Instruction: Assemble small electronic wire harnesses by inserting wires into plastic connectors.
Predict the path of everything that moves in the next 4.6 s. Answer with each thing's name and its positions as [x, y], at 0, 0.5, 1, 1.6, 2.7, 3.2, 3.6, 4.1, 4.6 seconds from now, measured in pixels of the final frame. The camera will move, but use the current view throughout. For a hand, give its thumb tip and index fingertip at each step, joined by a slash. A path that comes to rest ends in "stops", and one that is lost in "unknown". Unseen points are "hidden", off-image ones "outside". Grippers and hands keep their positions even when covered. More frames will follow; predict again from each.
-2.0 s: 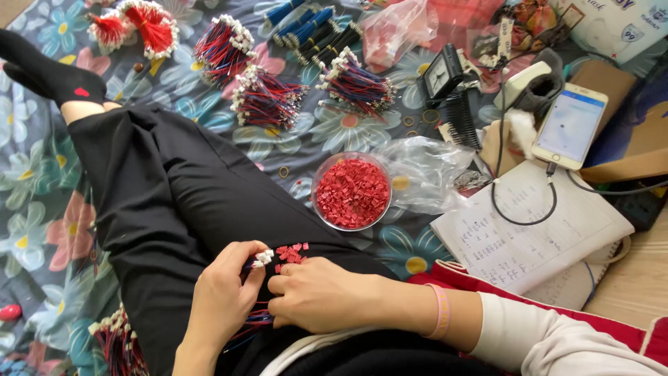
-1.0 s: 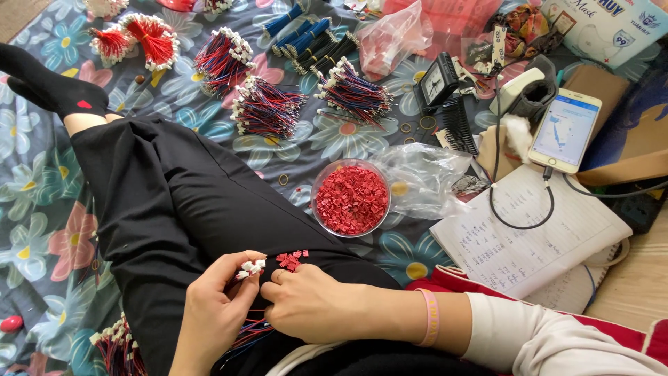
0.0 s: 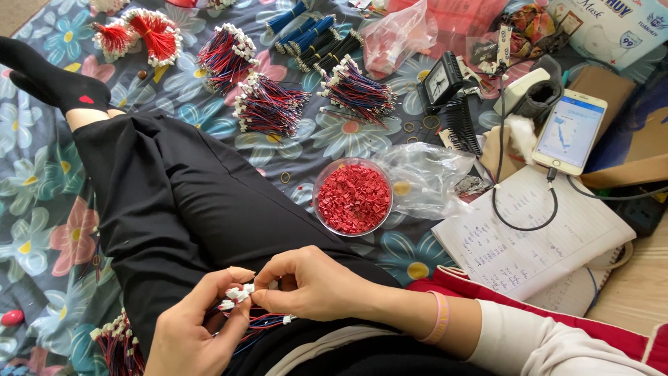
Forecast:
bunch of wires with white connectors: [237, 297] [234, 300] [243, 302] [222, 299] [238, 310] [244, 307] [242, 310] [194, 285] [262, 269]
left hand: [247, 305]/[252, 278] [254, 296]/[252, 278] [249, 304]/[247, 281] [241, 298]/[240, 289] [250, 302]/[250, 279] [259, 294]/[259, 280] [251, 302]/[257, 285] [199, 292]/[214, 279] [265, 272]/[266, 261]
right hand: [257, 298]/[259, 303] [255, 280]/[253, 289] [257, 287]/[249, 278] [258, 290]/[254, 285] [258, 282]/[261, 293] [262, 275]/[263, 287] [262, 283]/[276, 295] [295, 258]/[287, 255] [283, 298]/[278, 291]

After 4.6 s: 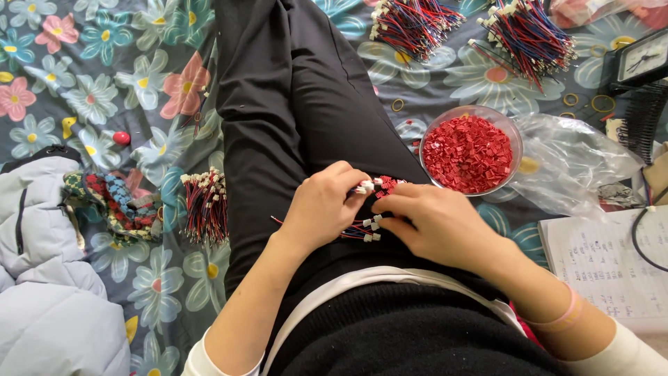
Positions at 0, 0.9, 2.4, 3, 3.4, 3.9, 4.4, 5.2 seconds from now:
bunch of wires with white connectors: [363, 188] [338, 187] [339, 207] [343, 206] [340, 209] [335, 211] [336, 217] [337, 220]
left hand: [366, 191]/[370, 182] [352, 188]/[355, 184] [356, 203]/[360, 202] [360, 200]/[362, 194] [357, 201]/[364, 194] [354, 204]/[362, 188] [358, 205]/[364, 189] [357, 207]/[360, 195]
right hand: [382, 224]/[379, 215] [365, 193]/[355, 194] [367, 191]/[357, 190] [371, 185]/[362, 184] [367, 190]/[358, 190] [365, 194]/[357, 196] [364, 194]/[356, 199] [362, 194]/[357, 202]

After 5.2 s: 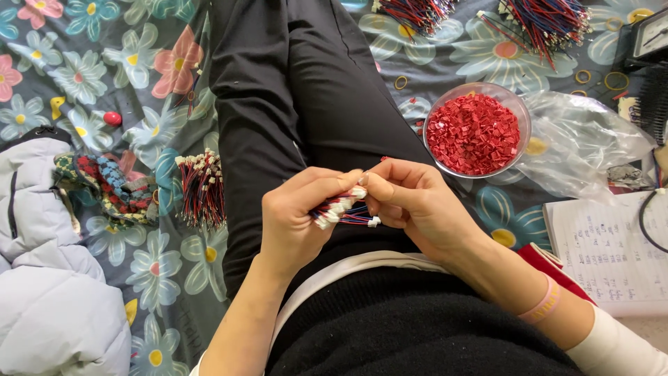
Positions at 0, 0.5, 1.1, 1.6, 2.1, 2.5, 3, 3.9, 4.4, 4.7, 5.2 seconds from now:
bunch of wires with white connectors: [339, 207] [334, 187] [258, 150] [370, 165] [368, 164] [364, 172] [358, 187] [357, 191] [361, 194] [358, 194] [306, 153]
single wire harness with white plug: hidden hidden [354, 208] [378, 217] [374, 200] [388, 189] [382, 180] hidden hidden hidden hidden
left hand: [361, 193]/[364, 180] [357, 193]/[368, 168] [279, 148]/[294, 137] [374, 176]/[371, 166] [372, 175]/[370, 164] [384, 180]/[386, 171] [379, 191]/[385, 175] [383, 188]/[388, 175] [379, 191]/[384, 177] [372, 194]/[382, 173] [322, 153]/[339, 143]
right hand: [365, 180]/[360, 187] [361, 179]/[352, 183] [388, 205]/[389, 205] [405, 223]/[400, 207] [398, 188]/[393, 185] [398, 176]/[397, 174] [393, 180]/[396, 158] [398, 175]/[385, 186] [393, 176]/[379, 185] [395, 175]/[381, 189] [390, 205]/[386, 203]

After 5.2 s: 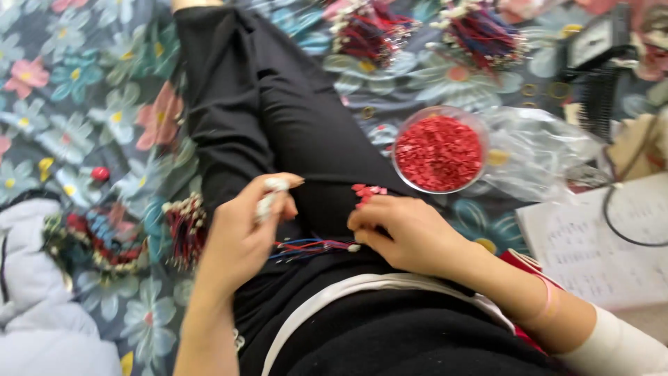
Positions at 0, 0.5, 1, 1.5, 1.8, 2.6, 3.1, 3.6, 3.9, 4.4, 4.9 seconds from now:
bunch of wires with white connectors: [269, 198] [342, 192] [321, 192] [326, 214] [324, 216] [327, 228] [290, 196] [345, 191] [325, 196] [324, 214] [318, 210]
single wire harness with white plug: hidden [333, 246] [341, 227] [355, 210] hidden hidden hidden hidden hidden hidden hidden
single wire harness with white plug: hidden hidden hidden hidden hidden hidden [320, 241] [325, 240] [338, 217] [350, 204] [348, 204]
left hand: [284, 196]/[300, 184] [342, 192]/[347, 186] [335, 192]/[333, 188] [352, 212]/[350, 208] [348, 216]/[348, 208] [344, 220]/[348, 218] [301, 199]/[311, 190] [339, 191]/[349, 187] [341, 199]/[343, 190] [348, 213]/[349, 198] [337, 214]/[340, 201]
right hand: [359, 235]/[354, 233] [356, 246]/[344, 240] [366, 220]/[355, 210] [364, 204]/[354, 205] [356, 209]/[349, 191] [358, 210]/[352, 212] [348, 249]/[355, 242] [353, 248]/[355, 233] [354, 205]/[347, 204] [361, 201]/[352, 202] [356, 200]/[349, 191]

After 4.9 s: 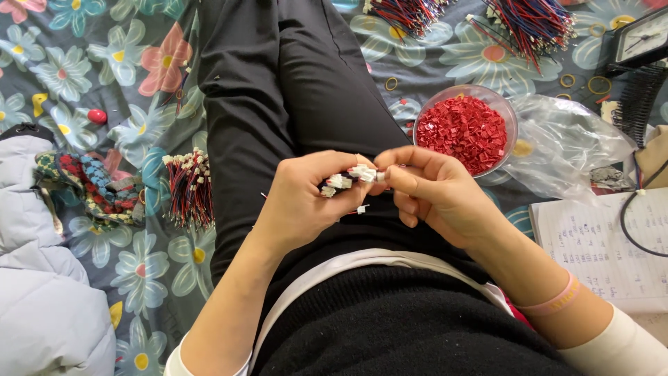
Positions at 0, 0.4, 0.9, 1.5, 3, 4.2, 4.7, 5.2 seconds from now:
bunch of wires with white connectors: [348, 179] [353, 193] [354, 196] [324, 160] [357, 170] [351, 200] [342, 210] [325, 197]
single wire harness with white plug: [358, 210] [358, 210] [348, 214] [339, 219] [375, 196] hidden hidden hidden
left hand: [368, 185]/[374, 171] [373, 190]/[375, 187] [368, 189]/[375, 190] [320, 171]/[343, 156] [376, 174]/[380, 166] [364, 209]/[365, 191] [355, 209]/[369, 185] [351, 199]/[365, 175]
right hand: [388, 173]/[379, 163] [383, 179]/[374, 181] [380, 181]/[374, 187] [365, 223]/[367, 212] [386, 178]/[379, 179] [377, 189]/[382, 209] [387, 196]/[383, 207] [370, 187]/[370, 202]

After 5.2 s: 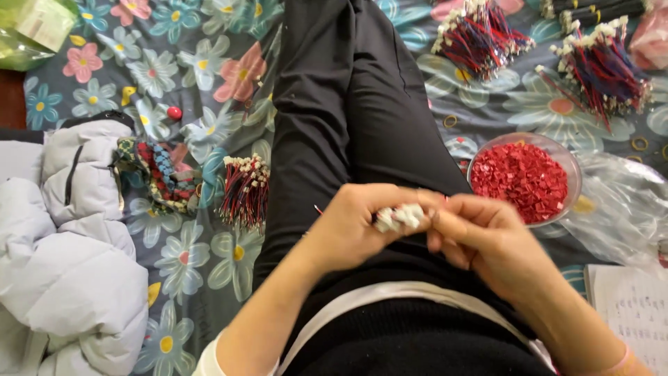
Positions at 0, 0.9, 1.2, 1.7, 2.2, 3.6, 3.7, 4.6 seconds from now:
bunch of wires with white connectors: [399, 217] [324, 164] [213, 103] [239, 94] [200, 73] [337, 228] [334, 224] [341, 240]
single wire harness with white plug: [331, 228] [331, 228] [331, 228] [331, 228] [331, 228] [372, 238] [356, 246] [366, 235]
left hand: [427, 223]/[440, 203] [345, 173]/[333, 176] [235, 109]/[233, 106] [240, 96]/[242, 100] [217, 79]/[213, 81] [358, 235]/[357, 234] [354, 232]/[344, 237] [349, 249]/[331, 254]
right hand: [437, 216]/[435, 230] [407, 226]/[402, 219] [417, 242]/[405, 242] [369, 215]/[361, 218] [402, 208]/[388, 207] [387, 225]/[375, 218] [389, 224]/[373, 211] [386, 235]/[390, 184]

